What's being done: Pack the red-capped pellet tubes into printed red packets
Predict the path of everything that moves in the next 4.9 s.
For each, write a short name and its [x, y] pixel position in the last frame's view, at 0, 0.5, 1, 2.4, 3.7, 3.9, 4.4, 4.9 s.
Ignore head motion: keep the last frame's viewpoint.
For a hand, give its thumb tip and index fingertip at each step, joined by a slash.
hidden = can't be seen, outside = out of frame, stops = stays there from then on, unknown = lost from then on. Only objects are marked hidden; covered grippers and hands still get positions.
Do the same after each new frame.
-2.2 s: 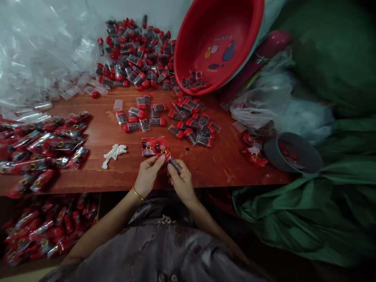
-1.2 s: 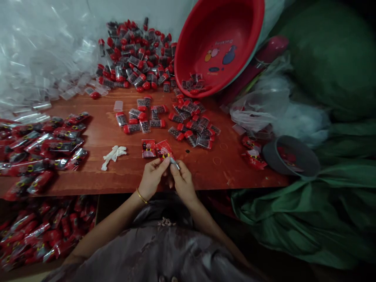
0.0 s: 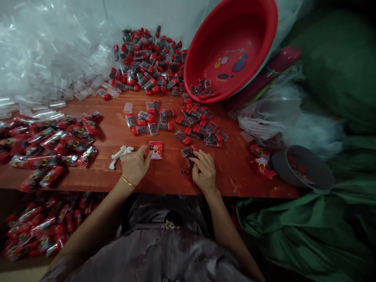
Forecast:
printed red packet: [156, 150] [165, 149] [164, 149] [175, 156] [179, 163] [180, 159] [173, 158] [177, 156]
red-capped pellet tube: [189, 152] [198, 158] [198, 158] [195, 159] [188, 174] stops
left hand: [152, 150]/[146, 147] [161, 153]/[156, 151] [129, 151]/[129, 149] [176, 155]/[170, 157] [179, 160]/[176, 162] [183, 164]/[178, 160] [187, 163]/[183, 164] [190, 165]/[185, 169]
right hand: [197, 164]/[188, 159] [168, 152]/[172, 146] [169, 152]/[165, 150] [192, 159]/[198, 168] [196, 176]/[194, 175] [195, 175]/[192, 174] [188, 176]/[187, 173] [186, 174]/[186, 173]

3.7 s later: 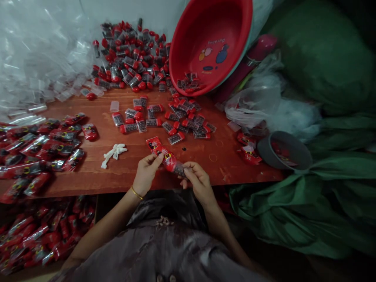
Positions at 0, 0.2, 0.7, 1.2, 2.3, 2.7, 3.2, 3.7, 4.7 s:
red-capped pellet tube: [176, 138] [176, 138] [176, 138] [176, 138] [177, 156] [180, 153] [183, 150] stops
left hand: [166, 155]/[165, 158] [170, 159]/[167, 156] [174, 157]/[172, 159] [177, 159]/[174, 163] [109, 145]/[103, 141] [144, 147]/[138, 135] [156, 148]/[157, 141] [163, 153]/[163, 154] [164, 150]/[159, 152]
right hand: [185, 169]/[183, 168] [184, 169]/[182, 167] [177, 170]/[177, 167] [175, 168]/[176, 167] [174, 156]/[176, 149] [168, 157]/[169, 152] [166, 155]/[167, 147] [165, 152]/[162, 159] [179, 151]/[188, 145]

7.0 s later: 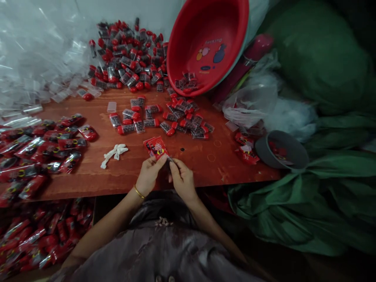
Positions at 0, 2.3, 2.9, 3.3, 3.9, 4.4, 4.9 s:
printed red packet: hidden [152, 148] [153, 147] [153, 147] [155, 150] [156, 148] [159, 153]
red-capped pellet tube: hidden [177, 145] [178, 144] [180, 144] [180, 144] [180, 144] [182, 165]
left hand: [169, 158]/[169, 160] [124, 150]/[122, 146] [152, 147]/[152, 144] [153, 148]/[154, 144] [162, 154]/[160, 155] [156, 147]/[152, 150] [158, 151]/[157, 155]
right hand: [171, 163]/[166, 163] [175, 152]/[177, 142] [177, 151]/[177, 144] [169, 153]/[169, 148] [165, 153]/[163, 162] [176, 145]/[187, 145] [184, 167]/[182, 167]

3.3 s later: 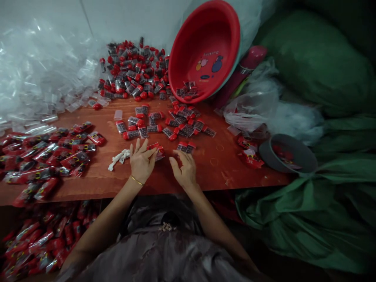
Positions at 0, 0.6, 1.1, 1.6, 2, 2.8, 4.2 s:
printed red packet: [156, 151] [159, 154] [159, 152] [162, 157] [165, 162] [163, 153] [146, 154]
red-capped pellet tube: [182, 147] [182, 147] [183, 149] [184, 168] [181, 171] [178, 162] hidden
left hand: [157, 152]/[158, 148] [165, 157]/[163, 158] [159, 151]/[155, 154] [161, 155]/[160, 158] [166, 157]/[166, 157] [174, 161]/[172, 159] [153, 155]/[154, 161]
right hand: [172, 157]/[172, 152] [167, 157]/[166, 166] [179, 150]/[189, 150] [186, 170]/[185, 170] [179, 173]/[179, 173] [176, 163]/[175, 164] [163, 160]/[170, 154]

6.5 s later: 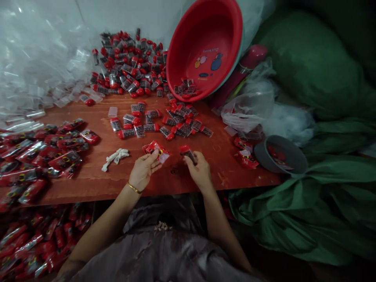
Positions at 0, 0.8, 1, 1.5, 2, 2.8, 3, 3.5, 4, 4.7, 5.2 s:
printed red packet: [159, 152] [160, 159] [162, 153] [165, 153] [158, 154] [99, 150] stops
red-capped pellet tube: [188, 154] [176, 172] [176, 168] [176, 165] hidden hidden hidden hidden hidden hidden hidden
printed red packet: hidden hidden hidden hidden hidden [154, 151] [154, 151] [155, 147] [153, 155] [160, 156] [161, 160]
red-capped pellet tube: hidden hidden hidden hidden hidden [175, 158] [174, 159] [180, 159] [180, 159] [181, 165] [179, 176]
left hand: [161, 150]/[157, 155] [167, 158]/[164, 157] [169, 161]/[167, 160] [170, 163]/[170, 164] [170, 161]/[167, 165] [156, 157]/[155, 147] [155, 156]/[156, 152] [153, 153]/[147, 141] [155, 159]/[150, 161] [161, 155]/[156, 160] [164, 159]/[162, 161]
right hand: [185, 157]/[187, 155] [173, 174]/[173, 173] [173, 169]/[172, 168] [172, 166]/[169, 166] [163, 166]/[169, 172] [179, 164]/[175, 156] [172, 166]/[170, 160] [158, 150]/[158, 160] [160, 159]/[159, 166] [180, 166]/[185, 164] [180, 178]/[178, 176]

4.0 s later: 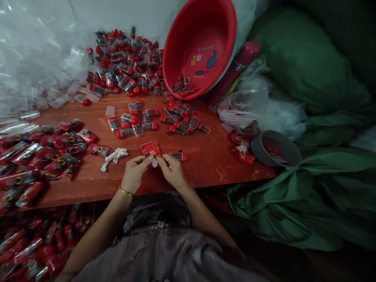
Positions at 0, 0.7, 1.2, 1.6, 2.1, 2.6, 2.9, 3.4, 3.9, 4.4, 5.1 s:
printed red packet: [153, 153] [159, 154] [160, 158] [162, 158] [159, 151] [156, 147] [156, 145] [157, 144] [161, 143] [163, 144] [172, 150]
red-capped pellet tube: [179, 157] [180, 162] [179, 173] [177, 169] [175, 162] [168, 161] [166, 160] [167, 159] [168, 158] [170, 158] hidden
left hand: [154, 157]/[150, 159] [160, 153]/[155, 158] [163, 157]/[161, 159] [167, 161]/[165, 160] [168, 159]/[168, 159] [168, 155]/[168, 158] [166, 152]/[170, 157] [167, 151]/[171, 154] [165, 149]/[167, 160] [164, 150]/[167, 160] [172, 159]/[173, 160]
right hand: [160, 157]/[159, 164] [179, 164]/[184, 162] [180, 175]/[178, 173] [176, 171]/[174, 170] [173, 163]/[172, 163] [168, 166]/[166, 166] [169, 164]/[165, 165] [168, 166]/[165, 166] [170, 166]/[166, 166] [170, 165]/[166, 163] [179, 164]/[176, 155]

